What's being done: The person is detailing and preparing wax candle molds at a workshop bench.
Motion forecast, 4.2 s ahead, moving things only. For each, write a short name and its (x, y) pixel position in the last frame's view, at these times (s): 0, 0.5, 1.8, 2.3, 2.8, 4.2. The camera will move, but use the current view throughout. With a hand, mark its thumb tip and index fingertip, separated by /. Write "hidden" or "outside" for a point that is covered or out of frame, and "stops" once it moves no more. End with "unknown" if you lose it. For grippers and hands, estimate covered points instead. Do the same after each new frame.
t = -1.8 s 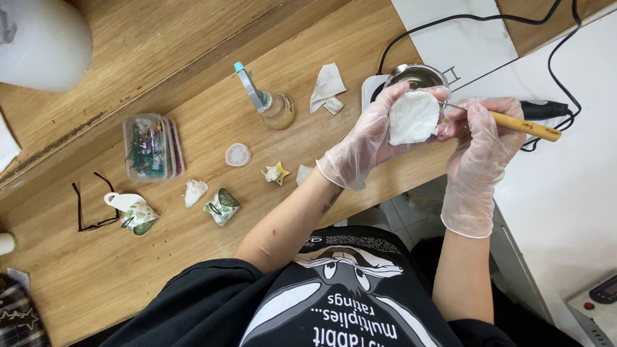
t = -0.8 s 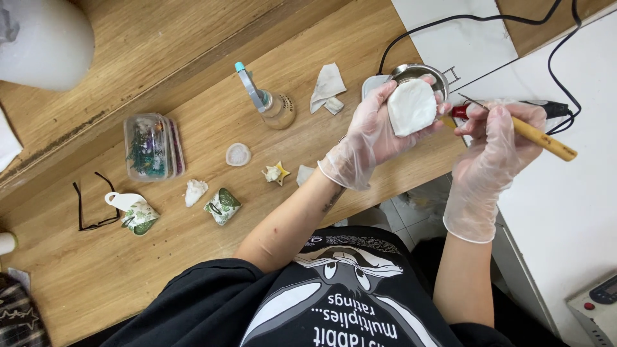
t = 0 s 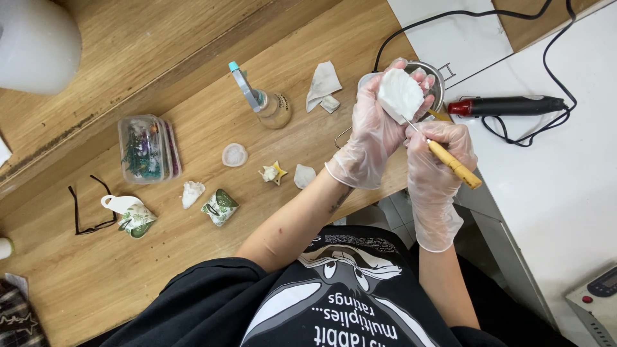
wooden-handled carving tool: (446, 158) (441, 158) (428, 157) (425, 155) (419, 152) (424, 166)
right hand: (417, 131)/(427, 136) (416, 130)/(423, 133) (404, 127)/(412, 129) (402, 124)/(413, 127) (398, 122)/(407, 124) (404, 132)/(413, 140)

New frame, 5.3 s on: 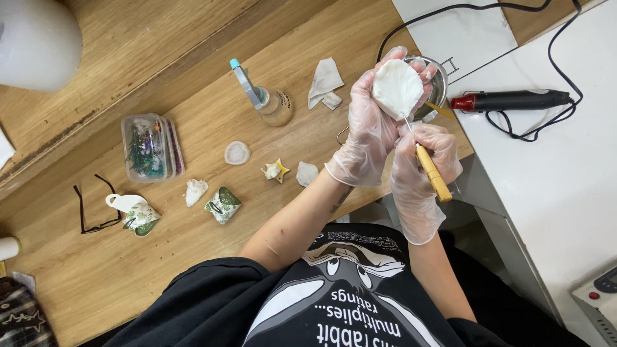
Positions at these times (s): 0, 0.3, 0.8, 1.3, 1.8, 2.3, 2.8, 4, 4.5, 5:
white shell-shaped wax piece: (397, 89) (399, 91) (399, 90) (399, 90) (390, 97) (385, 100) (386, 100) (387, 101) (382, 99) (380, 95)
wooden-handled carving tool: (429, 167) (433, 164) (442, 164) (447, 159) (453, 146) (458, 136) (458, 129) (459, 127) (464, 127) (445, 136)
left hand: (377, 70)/(401, 53) (378, 69)/(405, 53) (377, 68)/(410, 52) (378, 66)/(410, 55) (371, 76)/(394, 66) (361, 77)/(391, 71) (365, 78)/(398, 74) (364, 76)/(398, 74) (359, 79)/(390, 72) (355, 79)/(383, 66)
right hand: (408, 131)/(419, 139) (413, 131)/(421, 139) (419, 131)/(426, 141) (423, 128)/(430, 136) (425, 119)/(434, 124) (429, 115)/(440, 118) (429, 110)/(439, 113) (428, 105)/(441, 110) (432, 111)/(442, 113) (413, 120)/(422, 122)

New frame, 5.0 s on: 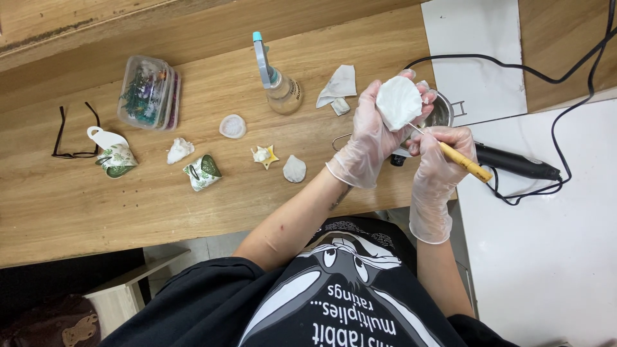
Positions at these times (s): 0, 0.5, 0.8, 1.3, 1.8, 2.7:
wooden-handled carving tool: (456, 156) (457, 154) (459, 153) (453, 151) (454, 149) (445, 148)
right hand: (429, 133)/(437, 138) (428, 132)/(436, 137) (429, 133)/(438, 137) (426, 132)/(433, 134) (427, 132)/(435, 133) (418, 131)/(425, 133)

